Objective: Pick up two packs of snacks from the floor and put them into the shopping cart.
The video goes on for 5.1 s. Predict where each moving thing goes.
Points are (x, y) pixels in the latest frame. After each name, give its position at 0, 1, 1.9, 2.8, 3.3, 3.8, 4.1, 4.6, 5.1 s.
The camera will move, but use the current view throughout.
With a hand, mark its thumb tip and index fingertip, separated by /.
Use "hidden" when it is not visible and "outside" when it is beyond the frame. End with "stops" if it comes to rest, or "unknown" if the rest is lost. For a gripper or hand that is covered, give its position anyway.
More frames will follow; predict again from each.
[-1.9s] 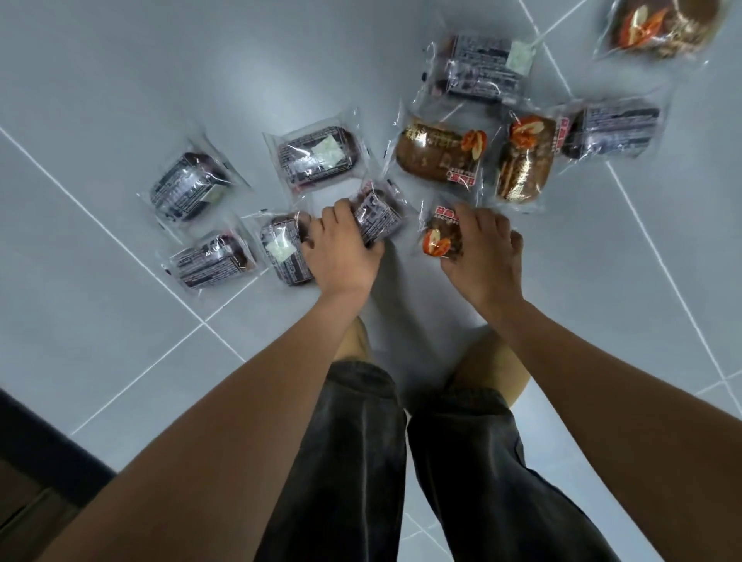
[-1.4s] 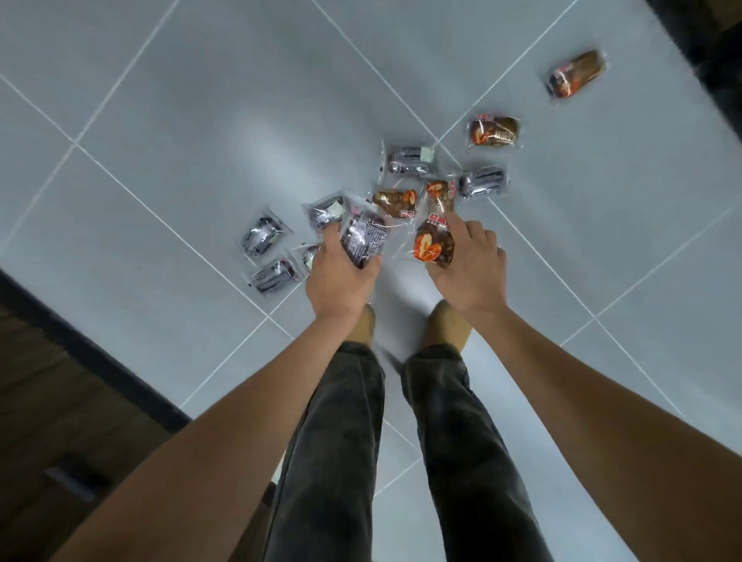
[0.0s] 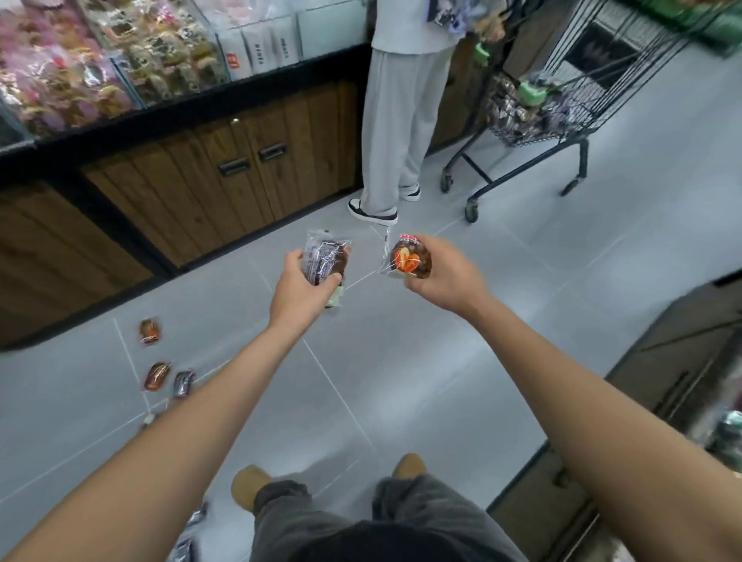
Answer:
dark snack pack with printed label: (326, 263) (642, 155) (710, 90) (606, 34) (563, 63) (562, 56) hidden hidden hidden
brown snack pack with orange print: (409, 257) (712, 170) outside (645, 13) (580, 55) (571, 56) hidden hidden hidden
left hand: (339, 272)/(309, 254) (653, 164)/(633, 144) (720, 96)/(707, 85) (619, 29)/(597, 34) (576, 56)/(556, 68) (574, 54)/(553, 58) (575, 49)/(556, 52) (584, 78)/(565, 87) (586, 141)/(572, 158)
right hand: (407, 278)/(408, 243) (704, 182)/(711, 163) outside (645, 19)/(642, 16) (583, 54)/(577, 58) (572, 56)/(564, 54) (573, 50)/(558, 45) (575, 66)/(563, 69) (556, 131)/(543, 138)

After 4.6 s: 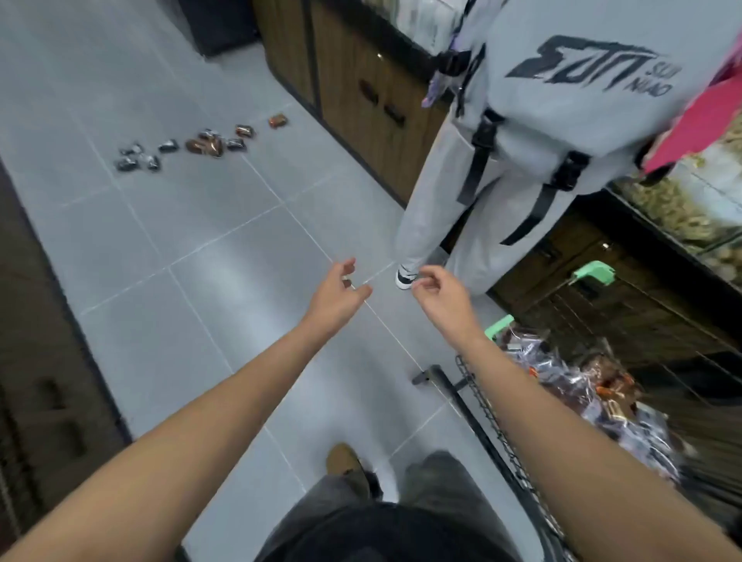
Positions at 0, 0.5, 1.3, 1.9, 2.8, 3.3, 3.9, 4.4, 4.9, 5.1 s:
dark snack pack with pale sticker: (152, 162) (152, 162) (152, 162) (152, 162) (152, 162) (152, 162) (149, 162) (125, 129) (78, 25) outside
dark snack pack with pale sticker: (169, 146) (169, 146) (169, 146) (169, 146) (169, 146) (169, 146) (162, 150) (145, 113) (116, 20) outside
left hand: (370, 283)/(354, 258) (187, 227)/(169, 213) (48, 93)/(40, 92) (21, 10)/(11, 10) (62, 40)/(45, 47) (129, 127)/(118, 133) (153, 158)/(140, 161) (127, 124)/(116, 126) (80, 20)/(74, 20) outside
right hand: (419, 286)/(416, 274) (235, 213)/(233, 206) (83, 79)/(79, 76) (57, 16)/(59, 16) (74, 31)/(83, 30) (133, 117)/(135, 113) (161, 151)/(162, 145) (137, 112)/(147, 106) (103, 17)/(120, 11) outside

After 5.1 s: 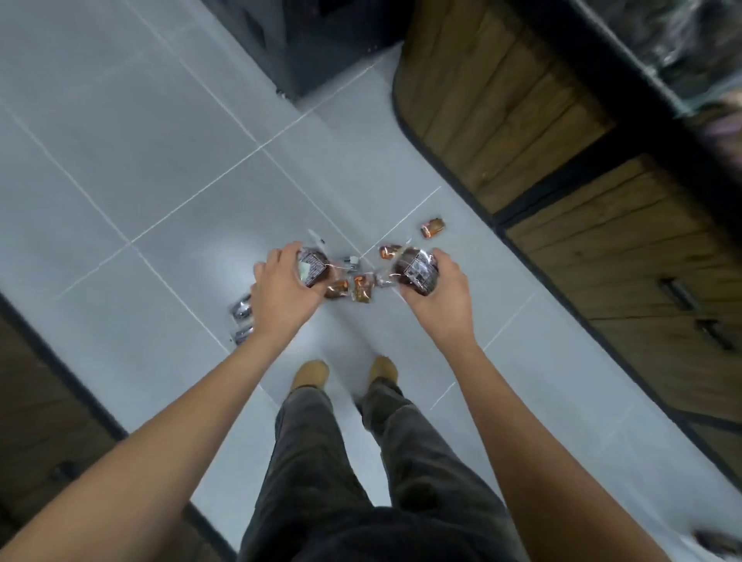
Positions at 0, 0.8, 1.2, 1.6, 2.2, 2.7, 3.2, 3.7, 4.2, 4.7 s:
dark snack pack with pale sticker: (311, 267) outside outside outside outside outside outside outside outside outside
dark snack pack with pale sticker: (415, 269) outside outside outside outside outside outside outside outside outside
left hand: (328, 277)/(301, 246) outside outside outside outside outside outside outside outside outside
right hand: (398, 286)/(427, 250) outside outside outside outside outside outside outside outside outside

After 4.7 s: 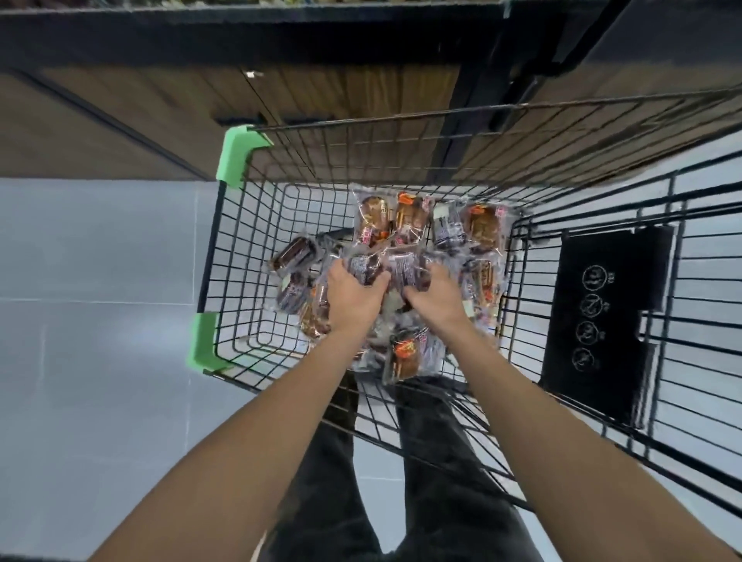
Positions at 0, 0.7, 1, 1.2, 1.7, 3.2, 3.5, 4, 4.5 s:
left hand: (391, 270)/(349, 259) (193, 332)/(158, 307) outside outside outside outside outside outside outside
right hand: (403, 289)/(410, 274) (226, 329)/(237, 279) outside outside outside outside outside outside outside

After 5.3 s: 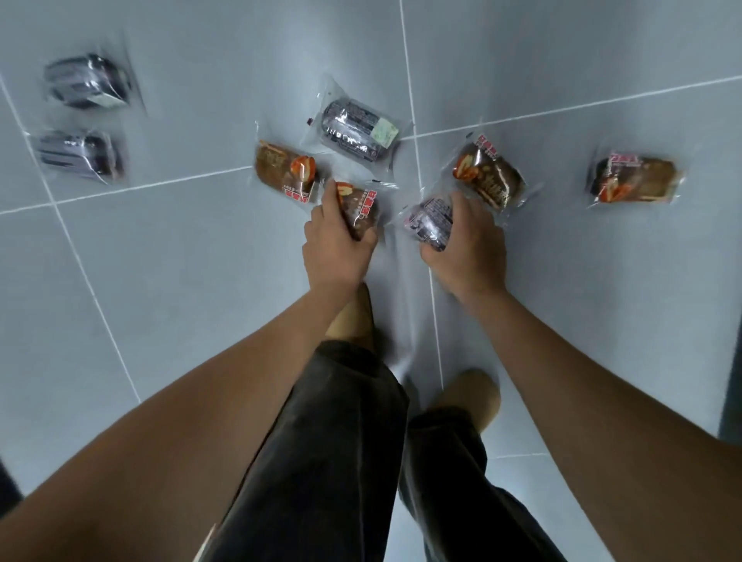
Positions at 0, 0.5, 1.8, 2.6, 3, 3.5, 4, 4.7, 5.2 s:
brown snack pack with orange print: (357, 209) (380, 322) hidden hidden hidden hidden outside outside outside
dark snack pack with printed label: (432, 222) outside hidden hidden hidden hidden outside outside outside
left hand: (372, 228)/(328, 177) (445, 446)/(241, 82) unknown
right hand: (425, 242)/(450, 191) outside unknown

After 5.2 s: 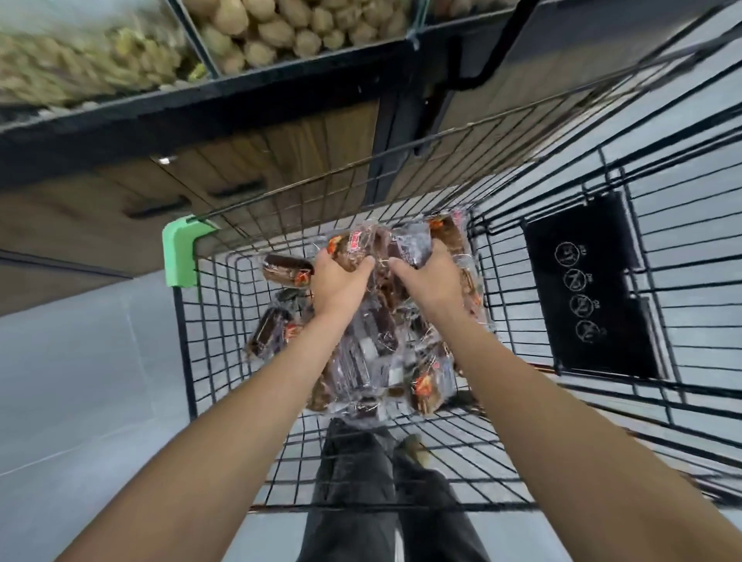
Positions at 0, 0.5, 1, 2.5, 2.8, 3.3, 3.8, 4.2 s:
brown snack pack with orange print: (352, 247) (343, 254) (350, 350) hidden hidden hidden hidden hidden
dark snack pack with printed label: (409, 247) (400, 245) (422, 335) hidden hidden hidden hidden hidden
left hand: (370, 256)/(339, 250) (363, 272)/(337, 245) (335, 407)/(272, 355) unknown
right hand: (388, 258)/(419, 247) (382, 263)/(399, 231) (350, 401)/(358, 327) unknown

